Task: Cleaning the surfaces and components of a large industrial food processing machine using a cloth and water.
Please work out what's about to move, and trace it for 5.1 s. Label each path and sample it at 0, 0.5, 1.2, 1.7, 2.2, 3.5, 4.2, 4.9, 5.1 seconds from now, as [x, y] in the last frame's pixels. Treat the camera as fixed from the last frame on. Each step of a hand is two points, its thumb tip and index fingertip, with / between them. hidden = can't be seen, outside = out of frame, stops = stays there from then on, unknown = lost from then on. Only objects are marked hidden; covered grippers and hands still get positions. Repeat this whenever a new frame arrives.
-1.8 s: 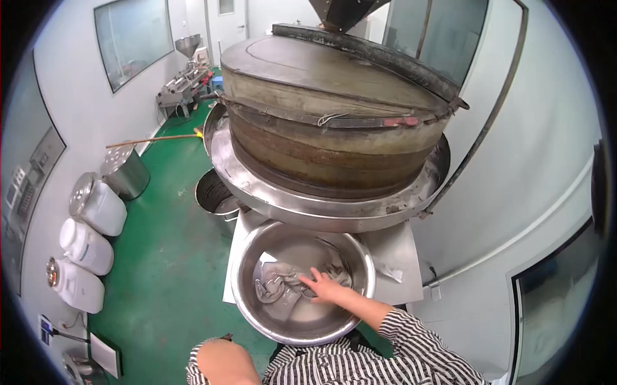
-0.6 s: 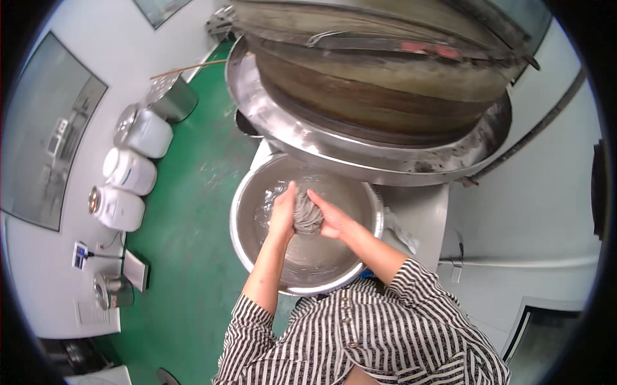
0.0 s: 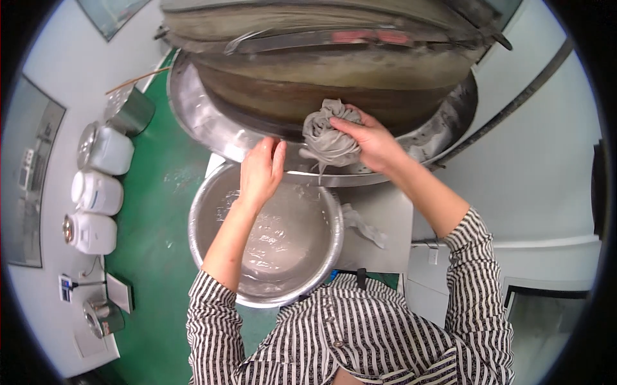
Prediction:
gray cleaning cloth: [331, 136] [387, 169] [458, 81] [431, 129] [454, 94] hidden [233, 143] [243, 176] [272, 228]
left hand: [281, 148]/[276, 150] [281, 156]/[273, 170] [273, 155]/[264, 172] [281, 152]/[271, 166] [277, 151]/[268, 164] [254, 146]/[258, 156] [226, 215]/[223, 212] [203, 241]/[199, 247] [204, 234]/[203, 240]
right hand: [333, 122]/[326, 115] [381, 174]/[379, 169] [443, 82]/[446, 76] [435, 142]/[424, 131] [450, 101]/[448, 90] [288, 188]/[269, 178] [229, 134]/[237, 127] [255, 173]/[245, 157] [286, 226]/[274, 214]

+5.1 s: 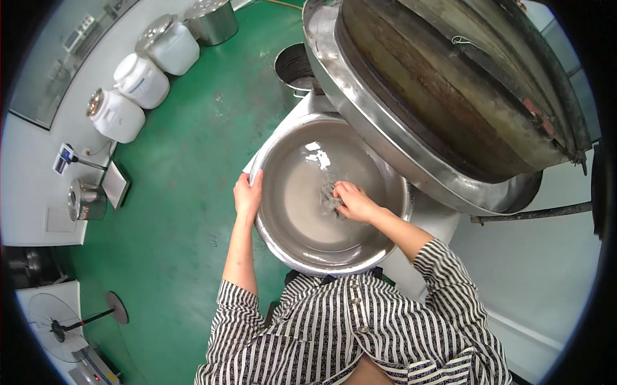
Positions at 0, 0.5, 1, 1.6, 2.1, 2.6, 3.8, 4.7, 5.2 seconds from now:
gray cleaning cloth: [332, 198] [330, 206] [338, 190] [426, 135] [390, 127] [517, 181] [468, 206] hidden hidden
left hand: [261, 170]/[252, 175] [311, 187]/[307, 182] [324, 168]/[335, 176] [390, 149]/[375, 135] [380, 175]/[362, 153] [395, 182]/[364, 155] [391, 193]/[366, 157] stops
right hand: [343, 203]/[338, 186] [333, 198]/[333, 191] [339, 188]/[341, 180] [435, 158]/[435, 134] [402, 152]/[398, 140] [511, 189]/[511, 181] [486, 216]/[490, 215] [508, 200]/[509, 197] [505, 189]/[508, 190]

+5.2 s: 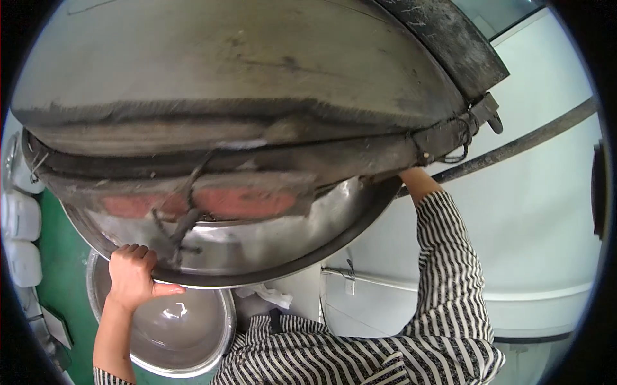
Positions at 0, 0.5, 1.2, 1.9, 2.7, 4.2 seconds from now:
gray cleaning cloth: hidden hidden [175, 255] [109, 231] [108, 213] [88, 178]
left hand: [184, 294]/[144, 270] [190, 286]/[152, 256] [90, 239]/[91, 216] [73, 258]/[65, 228] [55, 266]/[57, 247] [64, 140]/[75, 136]
right hand: [370, 161]/[376, 158] [429, 148]/[425, 147] [214, 262]/[214, 254] [113, 255]/[104, 244] [104, 222]/[111, 213] [79, 192]/[91, 193]

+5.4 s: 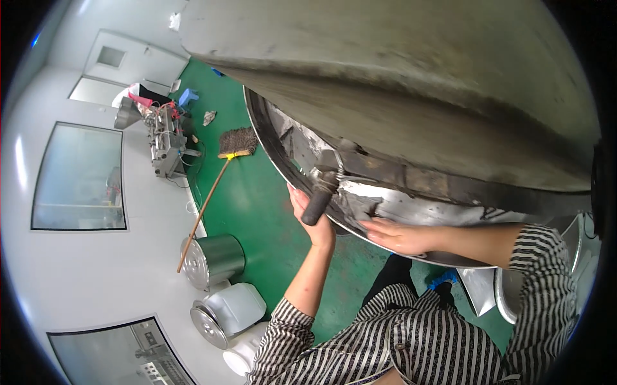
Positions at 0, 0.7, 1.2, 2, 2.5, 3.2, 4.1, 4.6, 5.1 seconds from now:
gray cleaning cloth: [359, 210] [338, 198] [309, 145] [304, 140] [350, 183] [305, 137] [330, 160] [417, 223] [543, 265]
left hand: [299, 193]/[301, 182] [294, 183]/[295, 170] [306, 174]/[309, 161] [297, 176]/[294, 163] [298, 177]/[292, 166] [300, 175]/[292, 164] [306, 172]/[297, 160] [376, 222]/[367, 182] [530, 257]/[539, 246]
right hand: [370, 238]/[360, 222] [341, 220]/[333, 204] [306, 146]/[307, 148] [305, 150]/[308, 140] [373, 222]/[363, 198] [312, 160]/[311, 155] [346, 174]/[341, 164] [432, 222]/[423, 204] [548, 273]/[549, 256]

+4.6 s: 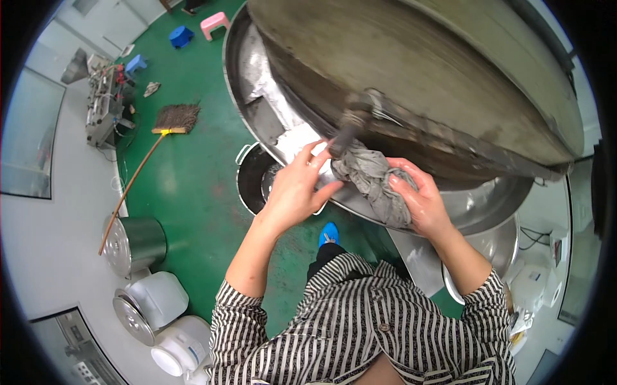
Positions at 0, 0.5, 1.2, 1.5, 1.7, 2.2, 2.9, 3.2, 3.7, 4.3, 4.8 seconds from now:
gray cleaning cloth: [376, 180] [482, 241] [460, 230] [460, 233] [454, 234] [435, 214] [471, 244] [508, 217] [446, 166] [330, 81] [304, 56]
left hand: [332, 181]/[330, 141] [469, 233]/[477, 225] [448, 212]/[451, 219] [465, 223]/[468, 227] [453, 219]/[452, 225] [443, 210]/[433, 203] [479, 220]/[474, 221] [496, 219]/[492, 207] [370, 165]/[352, 165] [385, 181]/[366, 185] [381, 181]/[367, 188]
right hand: [391, 178]/[380, 164] [488, 248]/[487, 235] [470, 228]/[463, 228] [469, 220]/[464, 225] [456, 225]/[450, 232] [445, 253]/[447, 236] [483, 235]/[475, 229] [518, 209]/[512, 199] [451, 180]/[437, 170] [344, 108]/[336, 99] [317, 74]/[307, 64]

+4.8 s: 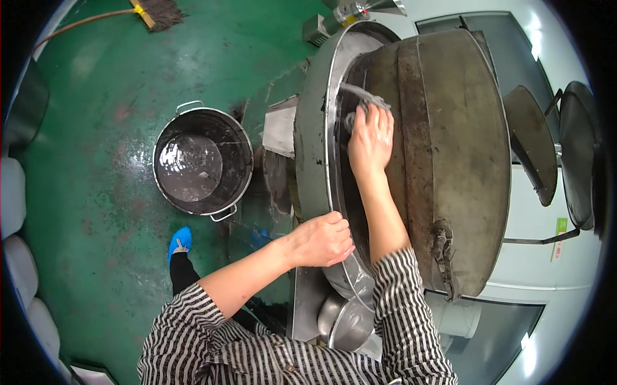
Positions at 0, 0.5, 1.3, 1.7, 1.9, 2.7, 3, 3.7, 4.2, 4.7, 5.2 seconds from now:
gray cleaning cloth: [366, 108] [350, 142] [332, 188] [332, 102] [338, 73] [333, 70] [344, 60] [367, 136] [283, 113] [296, 121] [302, 121]
left hand: [347, 246]/[333, 246] [343, 248]/[332, 246] [305, 190]/[298, 169] [303, 175]/[298, 156] [306, 161]/[301, 146] [320, 102]/[319, 82] [324, 124]/[320, 101] [276, 121]/[273, 104] [276, 105]/[270, 95] [296, 121]/[289, 124] [299, 130]/[294, 119]
right hand: [358, 128]/[360, 113] [352, 158]/[350, 140] [326, 201]/[341, 170] [318, 110]/[327, 103] [328, 72]/[337, 85] [327, 76]/[334, 86] [333, 62]/[339, 75] [366, 139]/[374, 121] [306, 107]/[326, 80] [316, 115]/[334, 90] [317, 113]/[333, 91]

